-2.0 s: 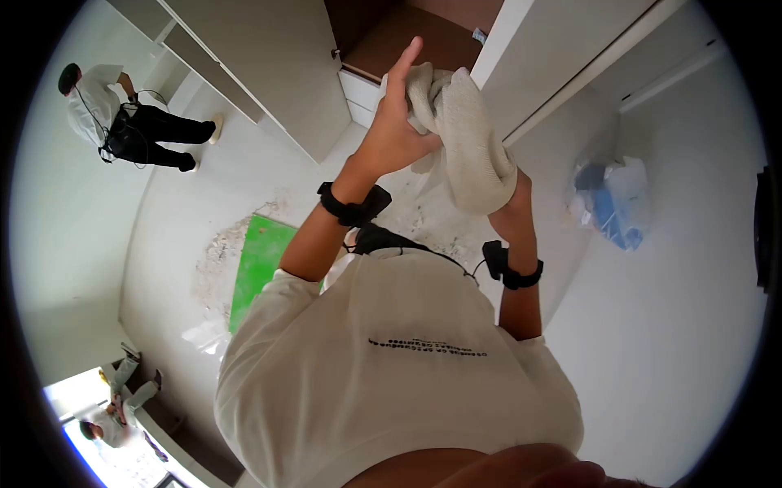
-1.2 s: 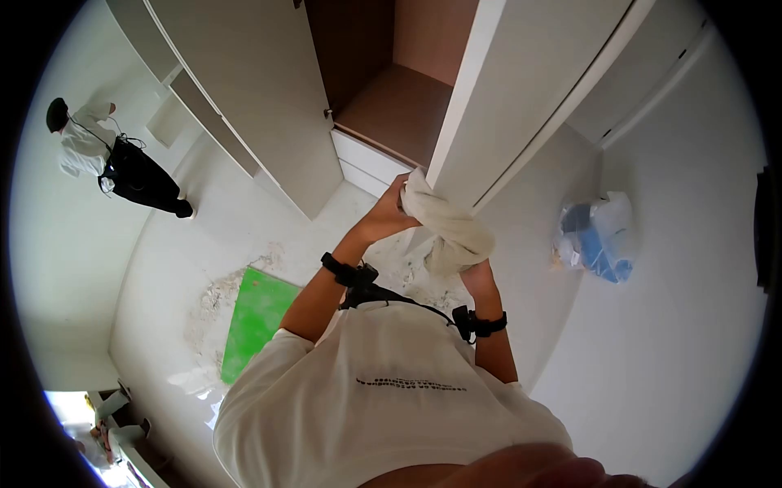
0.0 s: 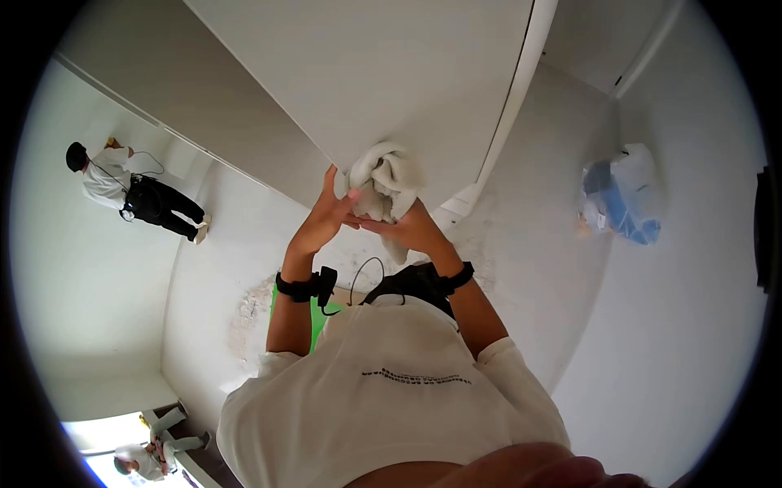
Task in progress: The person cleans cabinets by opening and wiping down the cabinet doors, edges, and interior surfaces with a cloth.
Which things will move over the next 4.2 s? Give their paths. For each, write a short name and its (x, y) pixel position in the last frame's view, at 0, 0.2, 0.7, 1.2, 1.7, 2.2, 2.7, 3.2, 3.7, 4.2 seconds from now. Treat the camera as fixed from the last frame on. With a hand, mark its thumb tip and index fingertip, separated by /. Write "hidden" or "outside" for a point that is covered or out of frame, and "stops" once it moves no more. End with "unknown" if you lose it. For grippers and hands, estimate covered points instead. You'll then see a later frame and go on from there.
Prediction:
off-white cleaning cloth: (385, 185) (437, 190) (530, 84) outside (487, 9) outside outside outside outside outside
left hand: (355, 189)/(337, 166) (337, 160)/(340, 167) (283, 169)/(289, 157) (297, 207)/(303, 208) (489, 36)/(475, 42) outside outside outside outside outside
right hand: (370, 221)/(375, 183) (423, 206)/(432, 180) (529, 98)/(523, 94) (460, 3)/(457, 12) (491, 9)/(486, 16) outside outside outside outside outside

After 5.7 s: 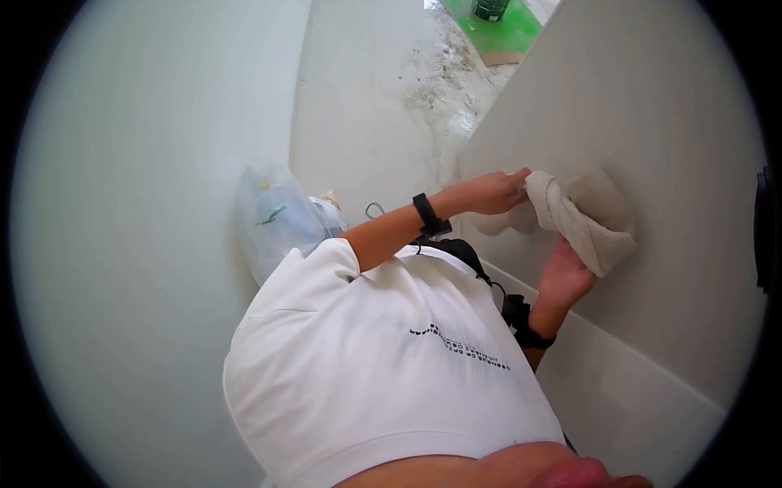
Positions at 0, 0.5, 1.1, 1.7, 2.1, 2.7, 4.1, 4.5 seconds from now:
off-white cleaning cloth: (579, 222) (568, 157) (501, 47) (504, 72) outside (528, 24) outside outside
tall white wardrobe door: hidden hidden hidden (625, 10) (625, 10) (625, 10) (682, 18) (682, 22)
left hand: (520, 203)/(528, 179) (594, 155)/(614, 147) (538, 68)/(527, 41) (505, 68)/(518, 48) (499, 3)/outside (519, 13)/(540, 16) outside/(670, 1) (668, 12)/(677, 35)
right hand: (594, 251)/(594, 219) (543, 199)/(541, 183) (535, 173)/(523, 124) (509, 69)/(524, 78) (530, 67)/(575, 76) (543, 46)/(553, 27) (566, 9)/outside (567, 4)/outside

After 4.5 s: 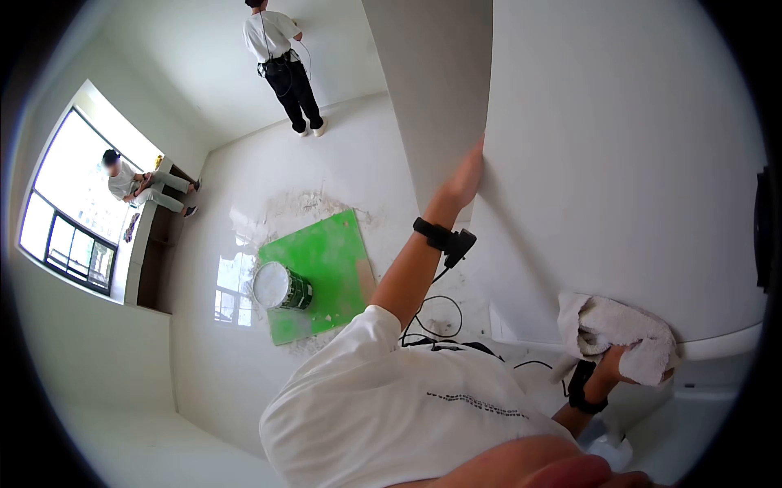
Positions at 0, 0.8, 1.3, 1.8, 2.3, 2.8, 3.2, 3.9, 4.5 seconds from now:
off-white cleaning cloth: (617, 332) (607, 264) (536, 226) (528, 236) (459, 142) (446, 104) (422, 39) (431, 67) (390, 81)
tall white wardrobe door: (617, 183) (595, 170) (614, 176) (622, 207) (513, 111) stops
left hand: (478, 134)/(493, 131) (483, 131)/(497, 137) (507, 165)/(518, 172) (492, 156)/(498, 159) (384, 89)/(383, 85) (393, 59)/(416, 67) (403, 58)/(432, 67) (414, 81)/(431, 93) (388, 36)/(387, 29)
right hand: (631, 333)/(654, 347) (586, 246)/(641, 242) (534, 245)/(530, 227) (529, 246)/(527, 228) (460, 146)/(457, 132) (450, 103)/(449, 90) (419, 38)/(428, 18) (436, 41)/(462, 36) (399, 58)/(409, 62)

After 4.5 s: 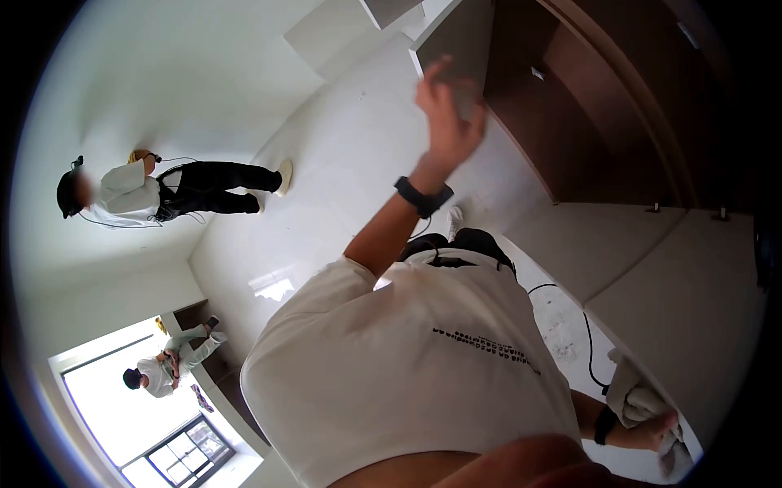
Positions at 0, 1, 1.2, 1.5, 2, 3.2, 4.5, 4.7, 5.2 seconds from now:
off-white cleaning cloth: (641, 403) (173, 125) (154, 101) (139, 38) outside (420, 81) (456, 79) (462, 82) (491, 29)
left hand: (475, 106)/(466, 84) (268, 34)/(259, 1) (246, 54)/(227, 14) (206, 49)/outside outside (407, 79)/(420, 51) (453, 57)/(444, 69) (464, 57)/(469, 72) (469, 23)/(480, 29)
right hand: (668, 408)/(676, 413) (143, 90)/(118, 118) (143, 74)/(132, 58) (140, 2)/outside outside (432, 58)/(440, 55) (466, 100)/(477, 118) (467, 102)/(474, 127) (511, 24)/(529, 33)

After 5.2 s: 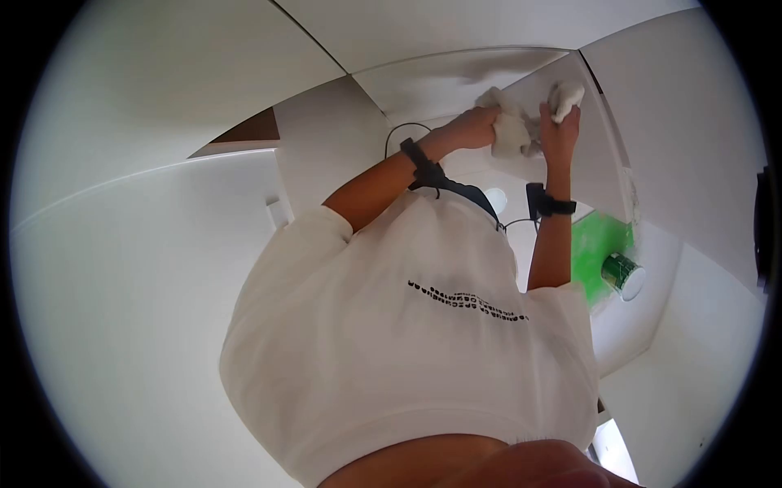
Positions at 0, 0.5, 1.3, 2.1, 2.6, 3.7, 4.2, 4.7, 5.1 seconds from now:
off-white cleaning cloth: (523, 122) (387, 108) (341, 108) (562, 159) (555, 154) (503, 175) (502, 190) (501, 203) (501, 213)
short white cabinet door: (586, 152) (586, 152) (586, 152) (586, 152) (586, 152) (586, 152) (552, 152) (522, 152) (501, 153)
left hand: (497, 134)/(498, 122) (384, 120)/(386, 101) (345, 129)/(334, 113) (534, 136)/(549, 115) (542, 158)/(558, 146) (532, 168)/(558, 164) unknown
right hand: (541, 106)/(557, 96) (426, 93)/(438, 70) (356, 120)/(350, 92) (568, 208)/(590, 211) (569, 184)/(582, 191) (526, 178)/(546, 185) unknown

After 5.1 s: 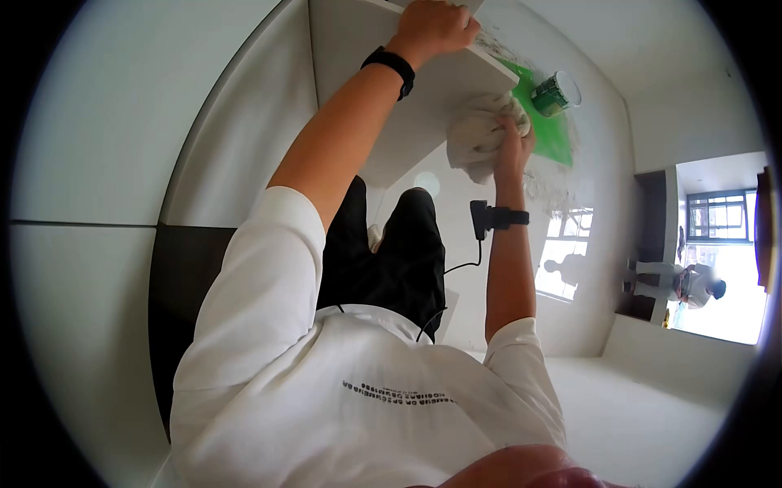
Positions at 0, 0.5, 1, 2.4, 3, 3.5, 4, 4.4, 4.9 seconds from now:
off-white cleaning cloth: (483, 132) (487, 74) (503, 97) (537, 110) (446, 67) (456, 70) (473, 50) (457, 25) (425, 58)
short white cabinet door: (409, 104) (387, 79) (385, 66) (407, 72) (391, 122) (358, 90) (311, 46) stops
left hand: (462, 30)/(457, 22) (448, 95)/(433, 37) (507, 106)/(519, 46) (508, 78)/(529, 54) (447, 49)/(458, 40) (437, 57)/(442, 39) (463, 46)/(464, 30) (460, 24)/(461, 18) (441, 13)/(425, 29)
right hand: (505, 117)/(509, 109) (506, 52)/(522, 46) (520, 67)/(523, 54) (457, 284)/(460, 283) (426, 296)/(433, 297) (423, 285)/(423, 289) (495, 126)/(509, 103) (447, 46)/(472, 22) (430, 75)/(448, 68)

